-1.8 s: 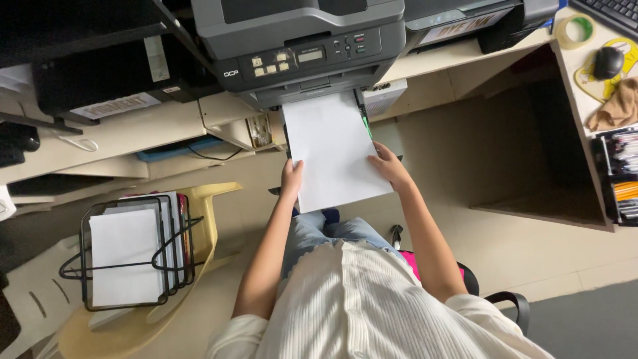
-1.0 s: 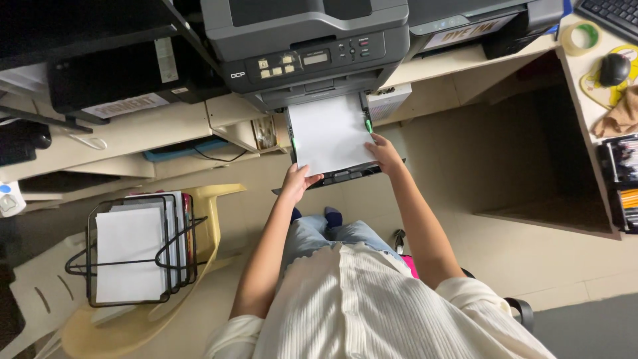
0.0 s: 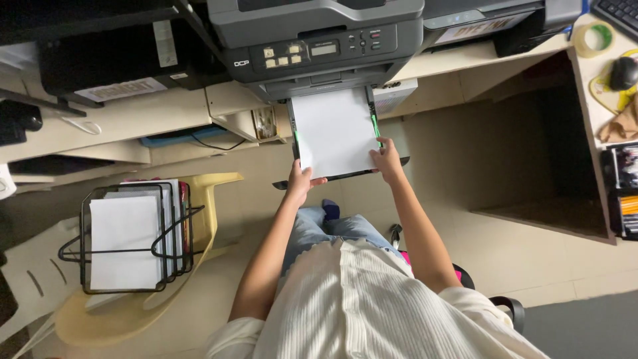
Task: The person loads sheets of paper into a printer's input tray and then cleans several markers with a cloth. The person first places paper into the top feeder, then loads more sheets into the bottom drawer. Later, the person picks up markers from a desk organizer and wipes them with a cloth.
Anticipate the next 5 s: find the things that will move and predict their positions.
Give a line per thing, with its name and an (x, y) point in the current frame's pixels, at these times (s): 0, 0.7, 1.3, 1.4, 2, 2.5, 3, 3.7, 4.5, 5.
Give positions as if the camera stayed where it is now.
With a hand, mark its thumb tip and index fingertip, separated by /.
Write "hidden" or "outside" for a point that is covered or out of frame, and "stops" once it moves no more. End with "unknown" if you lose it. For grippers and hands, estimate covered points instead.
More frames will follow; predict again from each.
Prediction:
left hand: (309, 168)/(305, 159) (310, 166)/(305, 156) (311, 150)/(310, 147) (309, 148)/(310, 147) (303, 161)/(300, 156) (326, 171)/(319, 165) (300, 160)/(298, 152) (168, 190)/(165, 187) (160, 183)/(163, 187) (157, 179)/(160, 184)
right hand: (370, 151)/(377, 139) (372, 143)/(377, 128) (370, 128)/(375, 113) (368, 126)/(372, 111) (373, 144)/(374, 133) (362, 155)/(366, 155) (311, 156)/(307, 144) (172, 191)/(164, 187) (185, 181)/(184, 179) (182, 181)/(180, 178)

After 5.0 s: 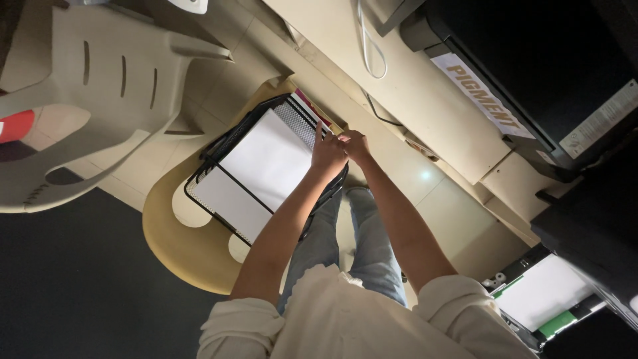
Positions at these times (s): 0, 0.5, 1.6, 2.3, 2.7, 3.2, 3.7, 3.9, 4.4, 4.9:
white paper sheets: hidden hidden (317, 118) (318, 118) (318, 118) (317, 117) (319, 120) (327, 129) (418, 220) (562, 319)
left hand: (344, 152)/(339, 154) (345, 152)/(337, 143) (343, 156)/(332, 149) (345, 155)/(332, 151) (341, 153)/(336, 155) (343, 156)/(338, 150) (341, 156)/(338, 143) (340, 154)/(339, 139) (354, 162)/(349, 154) (513, 293)/(517, 275)
right hand: (338, 142)/(338, 136) (343, 151)/(345, 146) (345, 147)/(349, 143) (343, 150)/(344, 133) (341, 148)/(344, 134) (341, 146)/(344, 139) (351, 138)/(351, 129) (369, 152)/(365, 137) (467, 248)/(478, 241) outside/(591, 353)

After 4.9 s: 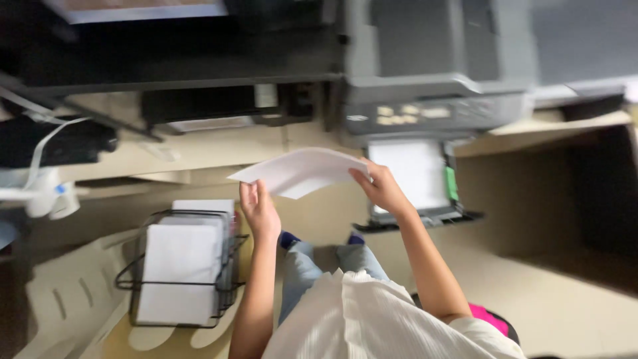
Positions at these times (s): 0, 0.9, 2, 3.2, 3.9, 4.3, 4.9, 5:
white paper sheets: (304, 170) (433, 176) (416, 197) (411, 177) stops
left hand: (260, 181)/(258, 172) (405, 169)/(402, 163) (382, 194)/(375, 198) (385, 201)/(384, 200) (386, 191)/(382, 190) (380, 211)/(375, 201) (386, 216)/(374, 212) (386, 216)/(375, 213)
right hand: (350, 176)/(351, 171) (452, 185)/(450, 183) (456, 203)/(460, 190) (445, 193)/(451, 179) (445, 195)/(450, 187) (448, 204)/(452, 195) (435, 211)/(437, 209) (427, 215)/(433, 208)

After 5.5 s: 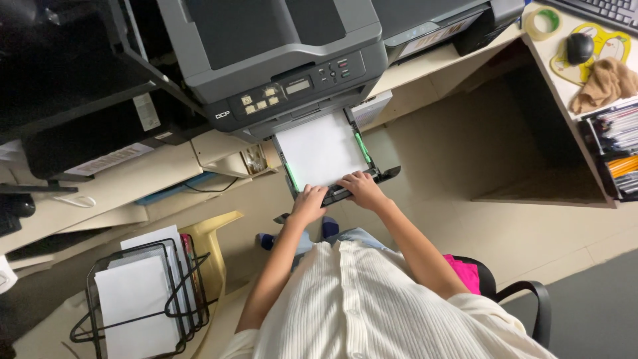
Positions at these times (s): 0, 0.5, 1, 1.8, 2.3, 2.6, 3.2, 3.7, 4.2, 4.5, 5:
white paper sheets: (321, 149) (313, 131) hidden hidden hidden hidden hidden hidden hidden hidden hidden
black printer paper tray: (337, 192) (324, 162) (308, 132) (311, 128) hidden hidden hidden hidden hidden hidden hidden
tan cloth: (604, 85) (604, 85) (604, 85) (604, 85) (604, 85) (604, 85) (604, 85) (604, 85) (604, 85) (604, 85) (572, 88)
left hand: (325, 210)/(326, 189) (314, 177)/(315, 164) (310, 159)/(311, 155) (301, 137)/(302, 135) (298, 138)/(302, 124) (306, 135)/(308, 124) (390, 119)/(397, 116) (525, 119)/(531, 121) (599, 91)/(603, 95) (590, 77)/(588, 81) (589, 74)/(575, 74)
right hand: (348, 200)/(337, 182) (334, 171)/(328, 155) (322, 136)/(328, 131) (321, 126)/(320, 121) (323, 128)/(332, 119) (330, 126)/(336, 113) (416, 129)/(417, 119) (550, 138)/(550, 129) (633, 118)/(632, 111) (621, 82)/(623, 79) (602, 73)/(613, 69)

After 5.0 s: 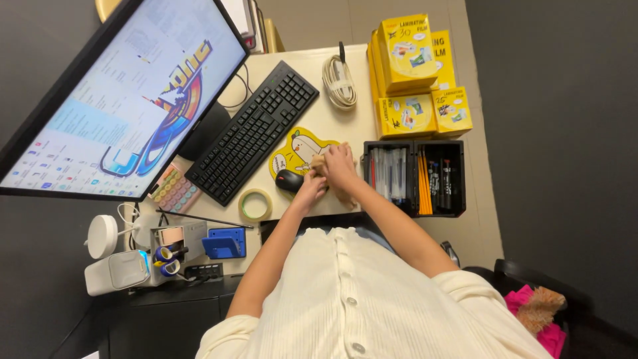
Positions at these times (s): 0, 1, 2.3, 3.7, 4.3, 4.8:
tan cloth: (327, 166) (334, 136) (419, 103) stops
left hand: (323, 178)/(316, 171) (321, 129)/(330, 128) (359, 148)/(361, 139) (422, 123)/(425, 119) (558, 86)/(555, 77) (541, 10)/(535, 5)
right hand: (326, 166)/(327, 155) (346, 140)/(357, 125) (363, 166)/(363, 151) (449, 128)/(465, 100) (586, 84)/(585, 57) outside

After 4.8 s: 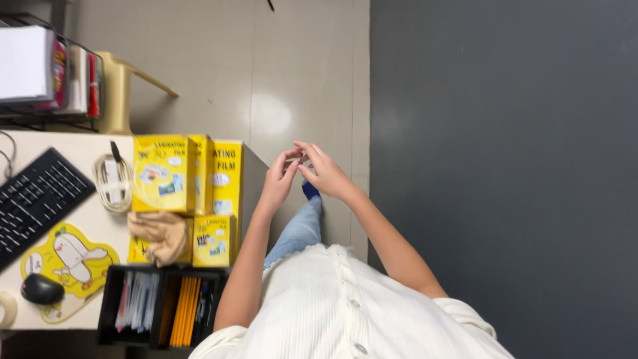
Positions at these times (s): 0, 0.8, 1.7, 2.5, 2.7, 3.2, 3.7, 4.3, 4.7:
left hand: (296, 163)/(297, 153) (178, 10)/(170, 8) outside outside outside outside outside outside (15, 55)/(15, 96)
right hand: (299, 169)/(295, 144) (185, 16)/(163, 0) outside outside outside outside outside outside outside

